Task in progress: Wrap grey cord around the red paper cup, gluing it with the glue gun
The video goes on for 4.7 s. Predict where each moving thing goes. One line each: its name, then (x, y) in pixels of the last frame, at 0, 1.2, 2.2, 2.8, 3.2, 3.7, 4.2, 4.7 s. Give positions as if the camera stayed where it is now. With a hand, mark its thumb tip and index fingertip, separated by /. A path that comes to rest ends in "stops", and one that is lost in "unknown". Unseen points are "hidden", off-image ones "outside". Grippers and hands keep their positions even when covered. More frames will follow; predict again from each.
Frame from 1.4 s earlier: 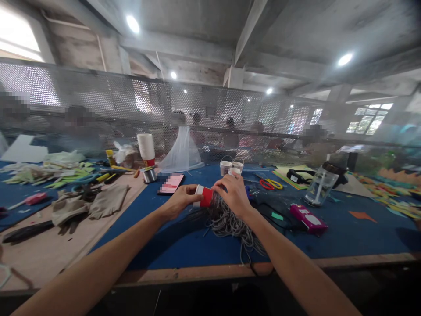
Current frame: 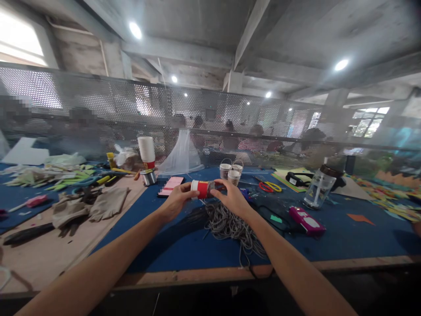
blue hot glue gun: (244, 192) hidden (234, 174) (231, 179) (229, 183) (226, 189) stops
left hand: (199, 193)/(200, 186) (193, 185)/(195, 186) stops
right hand: (210, 191)/(211, 181) (225, 184)/(224, 181) (236, 179)/(236, 183) (226, 187)/(226, 184) (224, 191)/(223, 187) (218, 194)/(222, 194) stops

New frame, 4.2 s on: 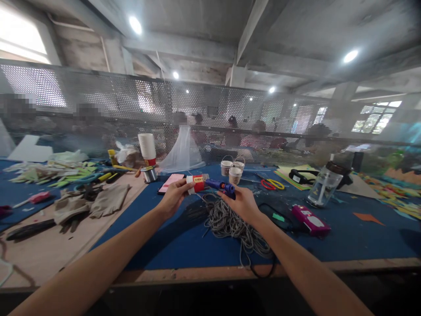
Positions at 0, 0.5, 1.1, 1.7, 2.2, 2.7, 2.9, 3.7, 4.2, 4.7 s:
blue hot glue gun: (224, 188) (224, 188) (224, 188) (224, 188) (223, 189) (223, 190) (222, 190) (222, 190) (234, 177) (238, 185)
right hand: (218, 193)/(223, 194) (218, 193)/(223, 193) (218, 193)/(222, 191) (218, 193)/(222, 192) (218, 195)/(222, 192) (217, 196)/(222, 194) (218, 196)/(222, 196) (217, 196)/(223, 197) (230, 180)/(230, 186) (235, 188)/(243, 196)

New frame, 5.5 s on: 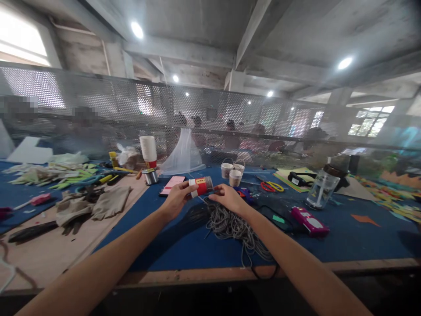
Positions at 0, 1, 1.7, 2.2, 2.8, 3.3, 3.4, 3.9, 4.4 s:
red and white paper cup: (201, 186) (204, 193) stops
left hand: (197, 185)/(198, 183) (204, 192)/(206, 190) (205, 194)/(206, 192) stops
right hand: (207, 197)/(211, 190) (212, 187)/(212, 189) stops

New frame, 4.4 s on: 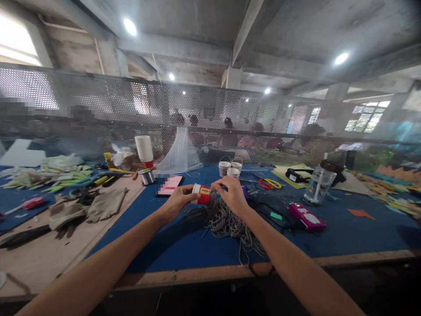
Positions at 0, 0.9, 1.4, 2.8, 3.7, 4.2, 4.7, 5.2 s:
red and white paper cup: (202, 195) (198, 191) (197, 186) stops
blue hot glue gun: (245, 191) (245, 191) (245, 191) (234, 176) (233, 177) (230, 181) (225, 188) (224, 188)
left hand: (200, 195)/(202, 192) (196, 187)/(198, 187) (194, 186)/(197, 182) stops
right hand: (210, 184)/(211, 188) (208, 192)/(208, 182) (209, 190)/(210, 190) (238, 181)/(238, 184) (229, 183)/(230, 177) (226, 188)/(225, 188) (218, 194)/(224, 197) (218, 193)/(224, 194)

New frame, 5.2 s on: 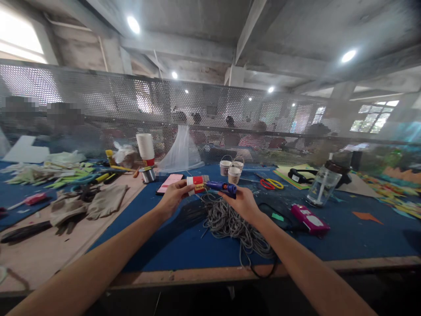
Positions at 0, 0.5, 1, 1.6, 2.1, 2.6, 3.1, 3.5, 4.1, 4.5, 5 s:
blue hot glue gun: (225, 188) (225, 188) (225, 188) (224, 189) (224, 190) (224, 190) (223, 190) (227, 183) (235, 180) (239, 186) (240, 188)
right hand: (219, 193)/(224, 194) (219, 193)/(225, 194) (219, 193)/(225, 194) (220, 193)/(225, 194) (219, 194)/(225, 194) (219, 196)/(223, 194) (219, 195)/(224, 195) (220, 191)/(223, 186) (232, 183)/(235, 189) (238, 187)/(245, 196) (229, 182)/(230, 183)

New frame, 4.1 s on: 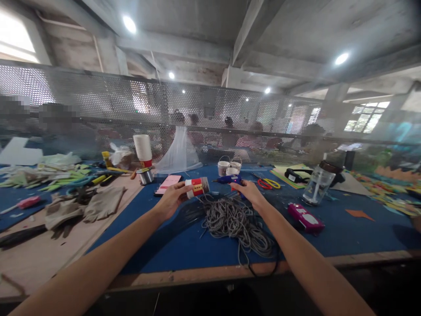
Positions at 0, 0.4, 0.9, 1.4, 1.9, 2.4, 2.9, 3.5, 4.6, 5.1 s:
red and white paper cup: (197, 187) (197, 187) (196, 186) (195, 186) (198, 189) (200, 192) (200, 194) stops
blue hot glue gun: (232, 180) (237, 186) (238, 188) (239, 190) hidden hidden hidden hidden hidden hidden
grey cord: (232, 220) (232, 220) (232, 220) (223, 222) stops
left hand: (191, 186)/(193, 184) (192, 186)/(193, 184) (192, 185)/(193, 183) (192, 185)/(192, 183) (198, 189)/(198, 187) (199, 192)/(200, 189) (199, 193)/(201, 191) stops
right hand: (229, 183)/(233, 189) (236, 187)/(243, 196) (227, 182)/(228, 184) (205, 195)/(205, 196) (207, 190)/(206, 192) (207, 188)/(207, 189) stops

